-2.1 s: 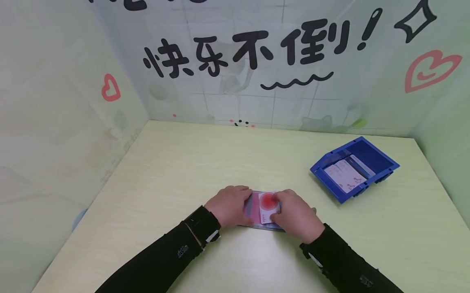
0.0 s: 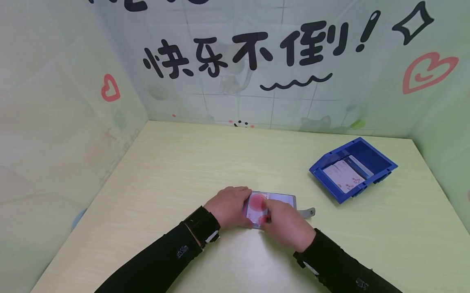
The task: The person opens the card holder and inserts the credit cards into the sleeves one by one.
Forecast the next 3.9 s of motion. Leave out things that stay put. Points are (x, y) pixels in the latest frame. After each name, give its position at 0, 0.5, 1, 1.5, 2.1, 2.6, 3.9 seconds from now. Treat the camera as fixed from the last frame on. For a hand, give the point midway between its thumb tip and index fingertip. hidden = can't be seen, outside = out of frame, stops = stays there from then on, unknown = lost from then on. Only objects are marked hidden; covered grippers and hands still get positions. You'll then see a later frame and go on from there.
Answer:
right hand: (258, 218) (255, 216) (251, 216) (250, 217) (301, 173) (333, 169) (333, 174)

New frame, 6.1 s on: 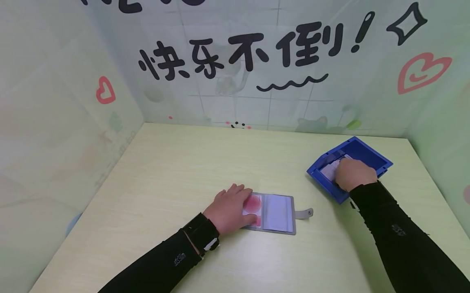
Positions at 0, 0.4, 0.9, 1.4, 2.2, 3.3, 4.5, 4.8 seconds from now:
pale pink floral card: (333, 172) (333, 172) (333, 171) (340, 163) (281, 190) (260, 198) (260, 208) (261, 208)
right hand: (335, 174) (336, 174) (334, 171) (338, 163) (283, 181) (275, 202) (277, 207) (277, 207)

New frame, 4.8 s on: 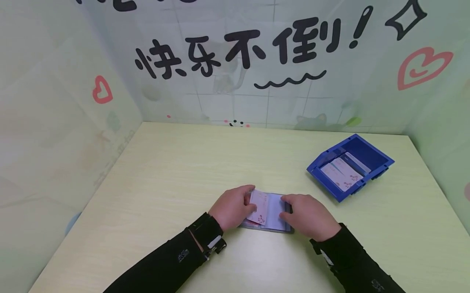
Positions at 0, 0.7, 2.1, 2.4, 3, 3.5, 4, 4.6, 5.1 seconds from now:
pale pink floral card: (257, 208) (262, 209) (271, 210) (272, 209) (273, 210) (273, 208) (274, 208) (272, 203) (265, 202)
left hand: (252, 195) (255, 196) (260, 200) (262, 200) (263, 203) (262, 201) (262, 201) (269, 199) (265, 195)
right hand: (275, 206) (278, 204) (278, 204) (279, 203) (280, 196) (279, 193) (278, 192) (275, 191) (271, 194)

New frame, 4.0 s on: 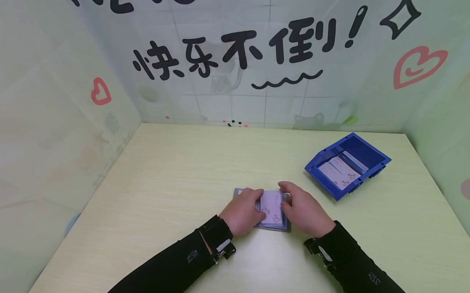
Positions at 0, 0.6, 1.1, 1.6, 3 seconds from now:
pale pink floral card: (272, 208) (270, 202) (263, 201) (256, 200) (249, 205)
left hand: (260, 200) (267, 199) (263, 195) (254, 197) (241, 196)
right hand: (276, 191) (273, 191) (269, 194) (269, 203) (269, 204)

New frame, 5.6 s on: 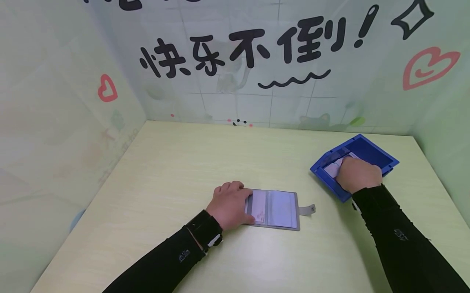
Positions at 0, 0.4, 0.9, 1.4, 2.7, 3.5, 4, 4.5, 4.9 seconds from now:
pale pink floral card: hidden (335, 169) (336, 171) (336, 170) (296, 181) (278, 200) (275, 204) stops

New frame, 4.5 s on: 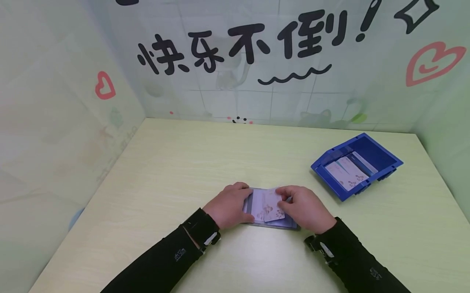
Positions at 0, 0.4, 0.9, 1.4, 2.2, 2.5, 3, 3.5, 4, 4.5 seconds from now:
pale pink floral card: (274, 204) (272, 203) (270, 203) (269, 204) (263, 206) (260, 206) stops
right hand: (271, 197) (271, 197) (271, 198) (270, 202) (266, 203) (264, 205) (261, 207) (259, 210) (256, 210) (306, 170)

